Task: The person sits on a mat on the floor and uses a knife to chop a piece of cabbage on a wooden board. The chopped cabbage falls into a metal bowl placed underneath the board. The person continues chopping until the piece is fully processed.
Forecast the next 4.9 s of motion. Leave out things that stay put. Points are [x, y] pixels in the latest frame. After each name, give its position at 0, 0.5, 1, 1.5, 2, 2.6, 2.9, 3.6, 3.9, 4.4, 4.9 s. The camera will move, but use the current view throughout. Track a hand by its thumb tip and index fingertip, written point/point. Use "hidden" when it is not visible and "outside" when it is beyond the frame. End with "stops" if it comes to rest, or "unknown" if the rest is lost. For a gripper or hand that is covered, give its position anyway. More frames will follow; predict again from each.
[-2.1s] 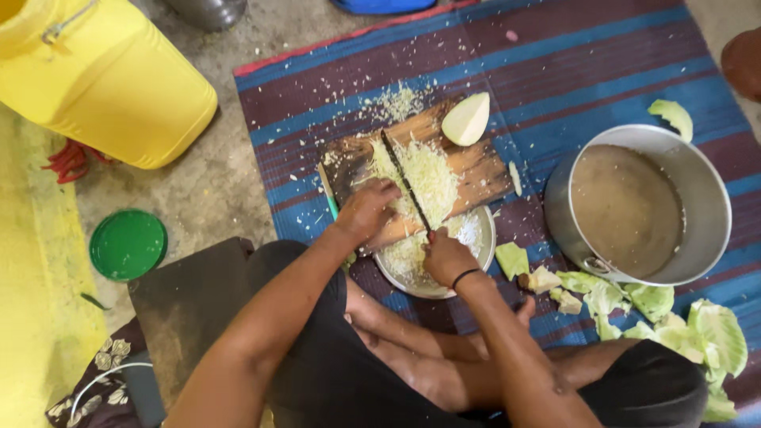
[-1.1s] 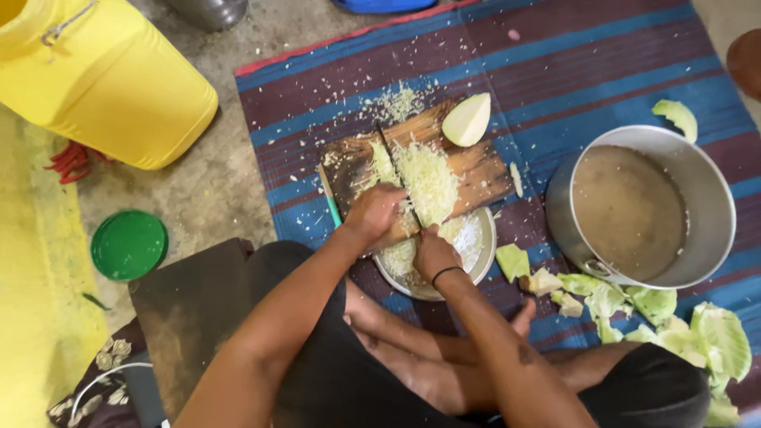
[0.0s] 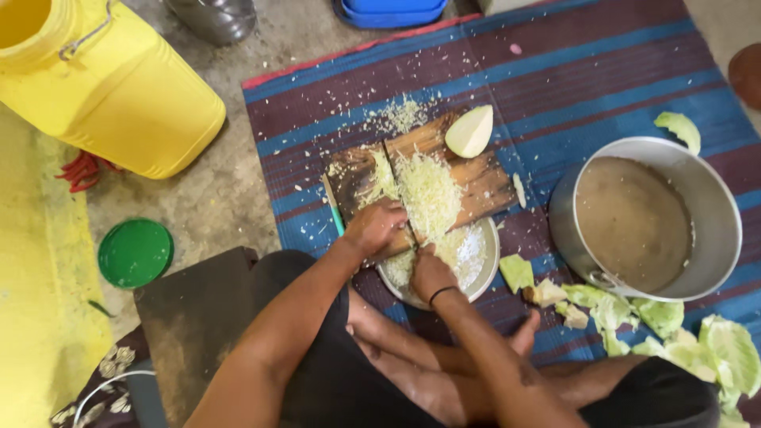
long knife with orange handle: [402, 202] [417, 205] [428, 203] [404, 200] [402, 207] [417, 197] [410, 197] [405, 204] [443, 203] [480, 213] [513, 217]
left hand: [397, 225]/[399, 225] [400, 209]/[401, 210] [404, 213]/[416, 195] [386, 211]/[399, 206] [387, 214]/[396, 209] [389, 227]/[395, 221] [398, 221]/[403, 212] [396, 221]/[405, 214] [407, 179]/[415, 173] [402, 184]/[411, 165] [476, 213]/[479, 193]
right hand: [417, 260]/[428, 255] [424, 272]/[435, 268] [435, 268]/[449, 266] [425, 251]/[436, 246] [420, 260]/[430, 254] [429, 248]/[440, 242] [425, 251]/[437, 246] [416, 253]/[427, 251] [454, 271]/[466, 268] [489, 278]/[500, 273] [510, 281]/[523, 283]

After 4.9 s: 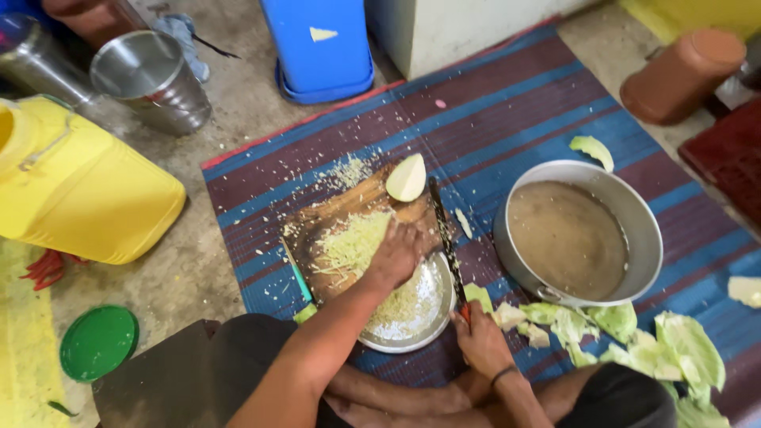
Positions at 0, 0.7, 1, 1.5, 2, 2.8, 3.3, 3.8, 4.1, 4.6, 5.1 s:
long knife with orange handle: [449, 252] [410, 258] [375, 252] [364, 252] [363, 246] [363, 247] [358, 251] [355, 257] [355, 258] [349, 260] [369, 244]
left hand: [417, 254]/[417, 235] [351, 257]/[351, 229] [346, 262]/[342, 229] [341, 264]/[348, 250] [342, 256]/[347, 247] [341, 271]/[338, 245] [343, 266]/[347, 250] [337, 268]/[344, 260] [332, 262]/[339, 253] [335, 265]/[339, 264] [339, 247]/[339, 231]
right hand: [456, 314]/[469, 314] [426, 316]/[441, 313] [395, 302]/[411, 298] [392, 303]/[402, 295] [383, 295]/[392, 288] [387, 299]/[395, 290] [384, 291]/[394, 285] [381, 308]/[392, 297] [376, 306]/[388, 302] [374, 307]/[384, 298] [392, 298]/[402, 290]

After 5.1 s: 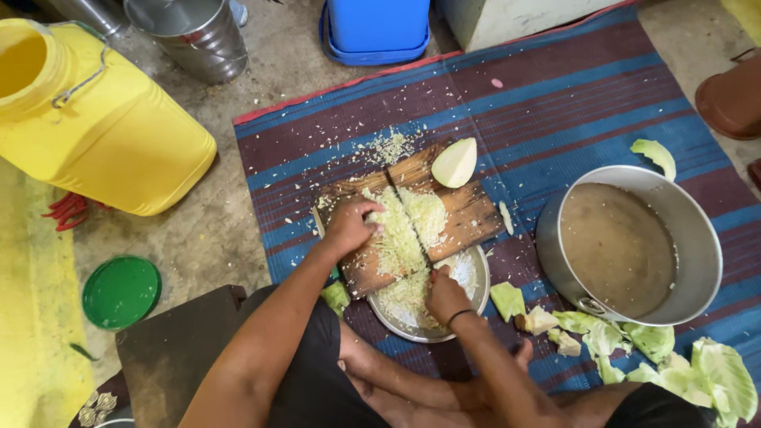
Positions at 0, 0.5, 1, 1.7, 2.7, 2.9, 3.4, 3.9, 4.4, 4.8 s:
long knife with orange handle: [411, 228] [398, 231] [396, 233] [388, 238] [458, 218] [439, 219] [421, 222] [409, 228] [409, 249] [425, 231]
pile of shredded cabbage: [404, 227] [407, 222] [404, 222] [408, 227] [414, 228] [417, 231] [418, 229] [423, 224] [427, 224] [427, 231]
left hand: [382, 228]/[383, 212] [388, 238]/[398, 234] [381, 240]/[388, 234] [380, 248]/[385, 242] [419, 212]/[407, 191] [426, 223]/[422, 196] [413, 201]/[414, 185] [402, 202]/[405, 176] [404, 210]/[408, 179] [423, 203]/[429, 174]
right hand: [432, 286]/[441, 279] [418, 274]/[429, 268] [416, 284]/[427, 275] [408, 292]/[419, 285] [474, 262]/[480, 277] [452, 253]/[463, 268] [439, 264]/[453, 267] [430, 276]/[442, 278] [429, 288]/[437, 288] [443, 272]/[457, 274]

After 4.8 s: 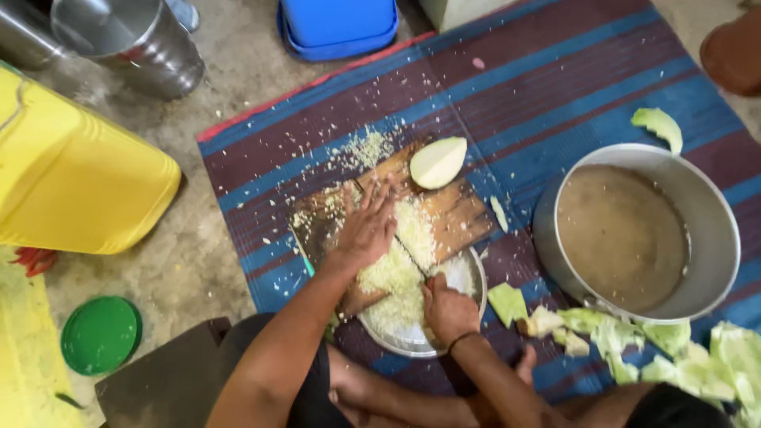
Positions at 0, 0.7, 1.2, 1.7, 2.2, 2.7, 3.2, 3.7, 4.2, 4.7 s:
long knife with orange handle: [401, 244] [421, 236] [464, 239] [466, 250] [456, 241] [378, 242] [379, 239] [370, 241] [368, 247] [369, 250]
pile of shredded cabbage: [401, 247] [393, 249] [385, 237] [385, 237] [385, 237] [384, 240] [383, 242] [386, 236] [384, 239] [390, 235]
left hand: [393, 217]/[398, 184] [392, 208]/[380, 166] [432, 300]/[443, 279] [424, 311]/[435, 293] [425, 258]/[416, 253] [371, 266]/[377, 252] [363, 257]/[369, 255] [360, 251]/[368, 246] [364, 263]/[365, 263] [354, 267]/[358, 253]
right hand: [423, 286]/[439, 286] [449, 283]/[457, 275] [476, 306]/[490, 313] [475, 314]/[488, 321] [469, 307]/[482, 310] [404, 295]/[413, 288] [406, 294]/[418, 290] [389, 297]/[402, 295] [394, 304]/[404, 298] [388, 307]/[398, 303]

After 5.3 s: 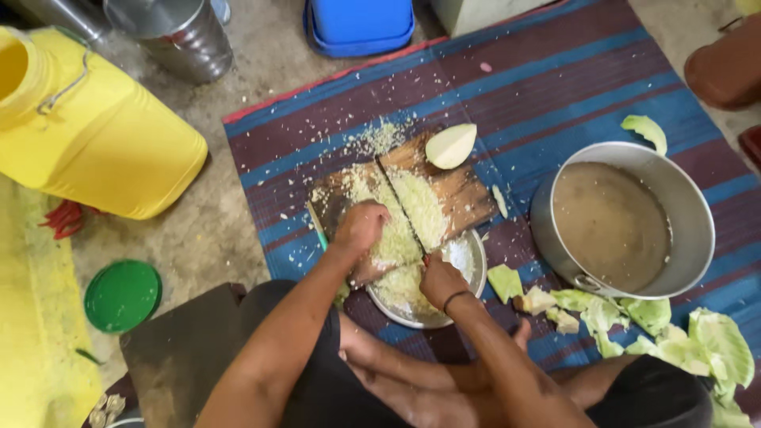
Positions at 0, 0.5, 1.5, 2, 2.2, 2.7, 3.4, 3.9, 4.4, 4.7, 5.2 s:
long knife with orange handle: [405, 215] [397, 210] [427, 206] [407, 219] [399, 243] [395, 241] [421, 227] [432, 211] [430, 205] [434, 205] [425, 199]
pile of shredded cabbage: [402, 218] [406, 208] [414, 225] [412, 224] [411, 231] [418, 222] [412, 233] [409, 214] [408, 211] stops
left hand: [382, 216]/[387, 215] [393, 218]/[396, 216] [402, 203]/[401, 172] [395, 198]/[399, 173] [389, 209]/[397, 180] [388, 210]/[393, 183] [408, 193]/[415, 167] [389, 207]/[376, 174] [388, 216]/[373, 189] [387, 208]/[371, 181] [378, 204]/[366, 176]
right hand: [423, 268]/[434, 264] [417, 269]/[425, 265] [445, 252]/[456, 252] [430, 271]/[441, 270] [419, 276]/[430, 272] [416, 280]/[427, 280] [445, 262]/[456, 260] [456, 264]/[470, 262] [457, 254]/[468, 251] [455, 259]/[469, 255] [442, 257]/[454, 257]

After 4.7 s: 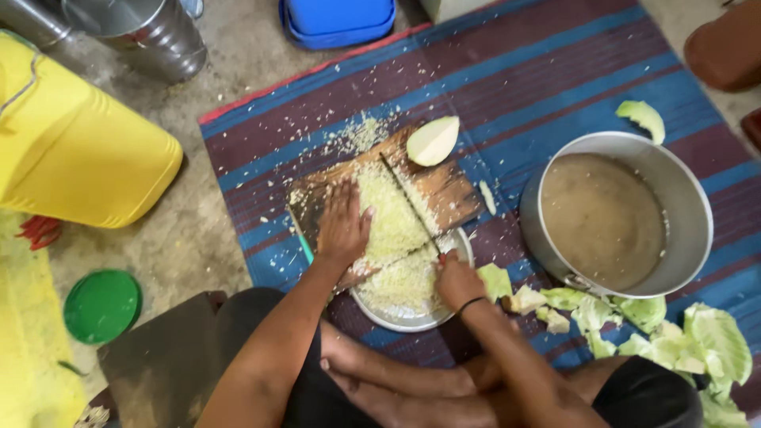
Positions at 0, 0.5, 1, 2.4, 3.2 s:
long knife with orange handle: [415, 210] [405, 206] [376, 233] [450, 250] [489, 229]
pile of shredded cabbage: [390, 216] [387, 212] [390, 220] [423, 277] [436, 288]
left hand: [365, 215]/[349, 188] [356, 213]/[342, 184] [343, 205]/[327, 181] [427, 266]/[426, 232] [454, 273]/[439, 233]
right hand: [438, 266]/[453, 261] [423, 265]/[437, 264] [394, 288]/[409, 287] [480, 299]/[493, 295] [499, 289]/[515, 290]

